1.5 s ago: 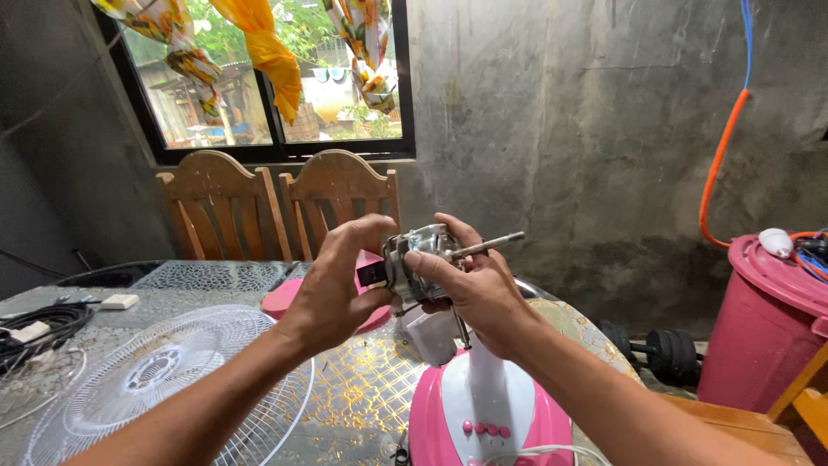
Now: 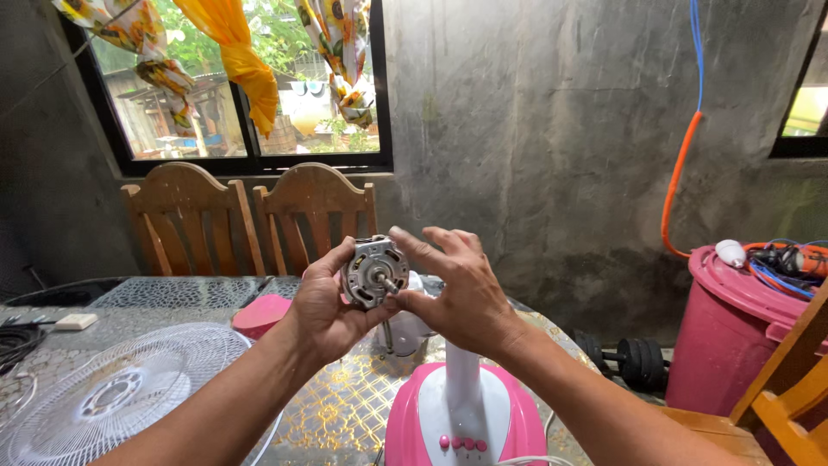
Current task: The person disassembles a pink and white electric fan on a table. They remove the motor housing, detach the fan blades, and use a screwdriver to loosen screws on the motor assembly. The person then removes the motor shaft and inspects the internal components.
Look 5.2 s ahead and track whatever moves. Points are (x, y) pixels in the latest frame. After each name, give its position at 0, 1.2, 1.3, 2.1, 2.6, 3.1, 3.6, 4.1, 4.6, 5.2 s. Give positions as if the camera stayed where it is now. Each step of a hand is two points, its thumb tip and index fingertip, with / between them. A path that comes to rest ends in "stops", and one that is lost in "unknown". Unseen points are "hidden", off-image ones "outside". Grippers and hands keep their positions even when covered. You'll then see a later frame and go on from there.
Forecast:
metal fan motor with white bracket: (375, 272) (378, 263) (378, 263) (386, 263) (381, 259) (377, 256) (386, 258) (391, 254) stops
left hand: (348, 242)/(384, 251) (350, 228)/(397, 246) (350, 227)/(398, 242) (362, 232)/(398, 243) (350, 229)/(385, 235) (345, 226)/(382, 233) (362, 226)/(389, 236) (368, 222)/(396, 237) (378, 219)/(386, 237) (373, 223)/(404, 240)
right hand: (400, 302)/(396, 233) (420, 255)/(420, 280) (414, 246)/(408, 283) (406, 275)/(410, 301) (406, 290)/(402, 312) (390, 301)/(404, 282) (397, 264)/(403, 264) (402, 256)/(419, 269) (410, 260)/(425, 254) (417, 262)/(418, 277)

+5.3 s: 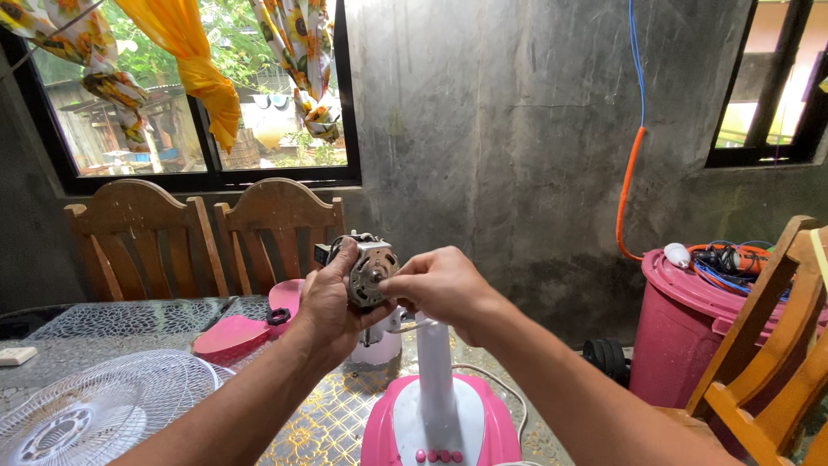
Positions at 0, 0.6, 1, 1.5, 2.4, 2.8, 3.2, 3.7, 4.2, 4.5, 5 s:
left hand: (346, 239)/(378, 259) (342, 240)/(369, 255) (340, 243)/(367, 255) (346, 242)/(370, 257) (341, 246)/(379, 257) (329, 250)/(366, 257) (327, 251)/(363, 259) (321, 250)/(364, 255) (323, 248)/(366, 258) (321, 252)/(361, 258) (321, 244)/(363, 254)
right hand: (376, 283)/(385, 291) (389, 287)/(403, 293) (394, 299)/(406, 302) (391, 297)/(404, 300) (409, 266)/(413, 296) (391, 311)/(387, 284) (391, 292)/(381, 292) (402, 295)/(398, 306) (362, 294)/(373, 275) (366, 290)/(371, 300) (366, 291)/(363, 318)

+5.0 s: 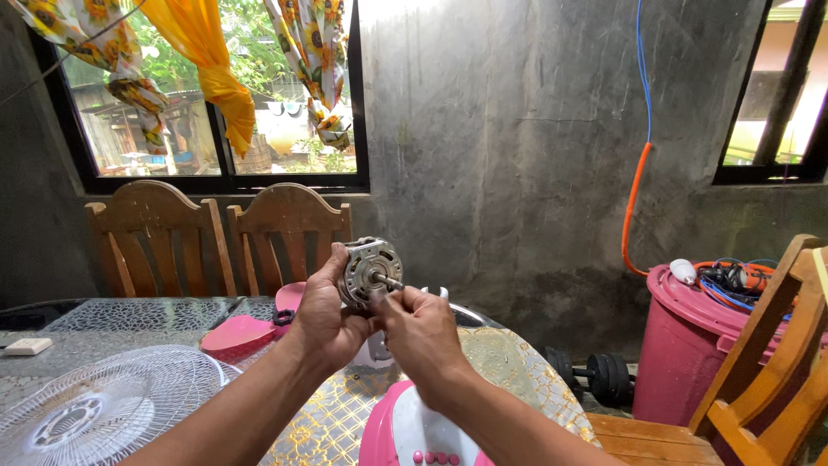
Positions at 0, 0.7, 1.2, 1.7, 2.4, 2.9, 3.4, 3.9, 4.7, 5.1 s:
metal fan motor with white bracket: (369, 272) (382, 264) (388, 263) (388, 260) (401, 262) (430, 253) (429, 218) (433, 192) (440, 218) (442, 234)
left hand: (333, 244)/(372, 255) (349, 231)/(400, 251) (359, 227)/(410, 247) (359, 228)/(408, 242) (368, 224)/(413, 244) (385, 235)/(412, 272) (436, 310)/(431, 290) (424, 277)/(413, 263) (426, 271)/(434, 276) (418, 280)/(425, 280)
right hand: (373, 289)/(370, 315) (396, 278)/(393, 270) (400, 283)/(383, 263) (407, 270)/(403, 259) (412, 253)/(434, 228) (438, 230)/(443, 218) (446, 185)/(425, 204) (455, 151)/(424, 181) (464, 169)/(432, 209) (453, 191)/(435, 218)

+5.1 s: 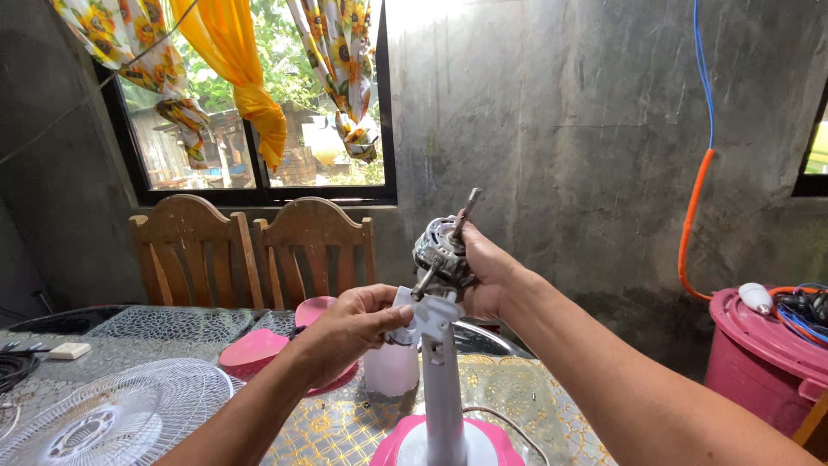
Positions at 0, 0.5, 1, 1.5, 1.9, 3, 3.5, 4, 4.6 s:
metal fan motor with white bracket: (442, 255) (425, 230) (394, 224) (432, 220) (442, 223) (361, 246) (351, 239) (347, 243) (321, 263)
left hand: (411, 308)/(422, 307) (393, 309)/(398, 284) (380, 316)/(371, 278) (404, 318)/(386, 289) (419, 325)/(412, 293) (334, 210)/(389, 229) (329, 209)/(370, 226) (329, 217)/(367, 230) (299, 239)/(338, 247)
right hand: (459, 206)/(435, 237) (453, 190)/(418, 230) (427, 196)/(411, 210) (490, 192)/(416, 198) (507, 190)/(418, 202) (399, 181)/(384, 242) (390, 271)/(405, 274) (389, 278)/(403, 284) (316, 374)/(332, 370)

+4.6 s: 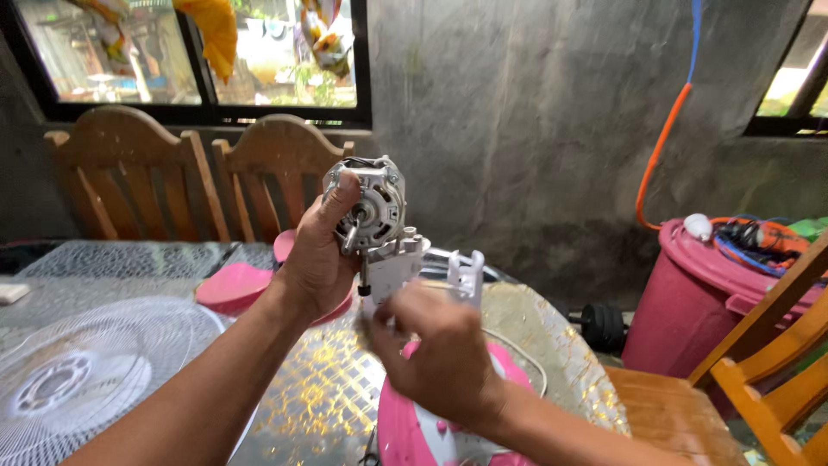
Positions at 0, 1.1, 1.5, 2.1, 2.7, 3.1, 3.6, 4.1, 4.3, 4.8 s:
metal fan motor with white bracket: (366, 205) (369, 246) (367, 229) (390, 223) (391, 226) (394, 227) (396, 226) (389, 237) stops
orange and gray screwdriver: hidden outside (476, 464) (490, 197) (474, 122) (472, 120) (468, 123) (467, 139) stops
left hand: (344, 174)/(382, 185) (344, 224)/(391, 210) (338, 203)/(385, 194) (372, 198)/(405, 192) (380, 200)/(401, 191) (384, 201)/(404, 194) (381, 197)/(413, 191) (369, 198)/(409, 200) (376, 204)/(413, 204) (375, 202)/(412, 203)
right hand: (370, 332)/(386, 326) outside (495, 462)/(490, 444) (504, 121)/(504, 101) (491, 14)/outside (488, 19)/outside (436, 42)/outside (453, 61)/(461, 34) (449, 45)/(496, 57) (444, 49)/(502, 51)

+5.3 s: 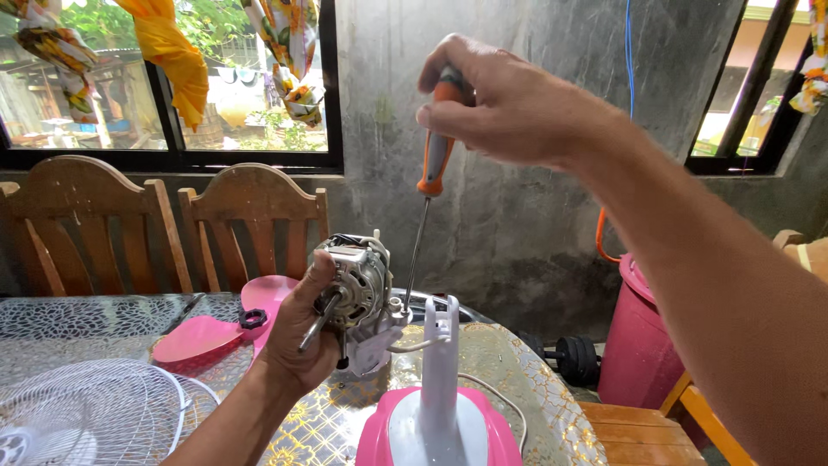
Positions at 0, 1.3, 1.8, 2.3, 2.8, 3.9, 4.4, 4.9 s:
metal fan motor with white bracket: (353, 282) (368, 291) (370, 293) (369, 292) (362, 294) (383, 325) (391, 337) (402, 332)
orange and gray screwdriver: (430, 189) (430, 179) (428, 180) (423, 180) (418, 175) (429, 213) (445, 225) (498, 227)
left hand: (317, 253)/(369, 255) (324, 260)/(378, 262) (326, 258)/(382, 264) (320, 258)/(378, 260) (317, 260)/(377, 266) (343, 299)/(394, 301) (354, 306)/(401, 296) (362, 307)/(410, 299)
right hand: (421, 114)/(431, 90) (421, 107)/(439, 100) (411, 121)/(426, 112) (410, 132)/(414, 115) (440, 128)/(399, 134) (443, 170)/(406, 182) (463, 187)/(431, 190) (519, 191)/(486, 194)

